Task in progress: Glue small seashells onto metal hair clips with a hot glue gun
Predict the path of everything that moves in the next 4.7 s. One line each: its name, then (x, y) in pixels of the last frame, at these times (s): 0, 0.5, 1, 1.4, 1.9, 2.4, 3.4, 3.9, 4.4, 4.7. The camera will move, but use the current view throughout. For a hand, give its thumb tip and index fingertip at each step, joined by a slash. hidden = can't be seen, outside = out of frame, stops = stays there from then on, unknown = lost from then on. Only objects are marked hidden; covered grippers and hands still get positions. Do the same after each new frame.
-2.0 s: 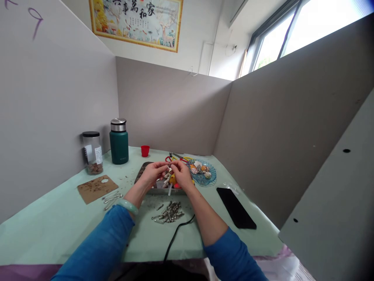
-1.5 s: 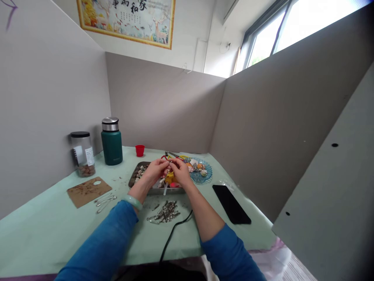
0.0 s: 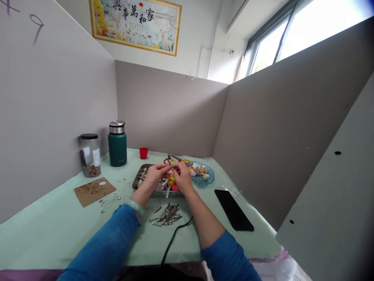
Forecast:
left hand: (172, 167)/(170, 167) (172, 167)/(170, 165) (172, 168)/(170, 166) (172, 168)/(169, 167) (171, 168)/(169, 167) (171, 168)/(169, 167) (165, 171)/(168, 165) (171, 166)/(168, 168) stops

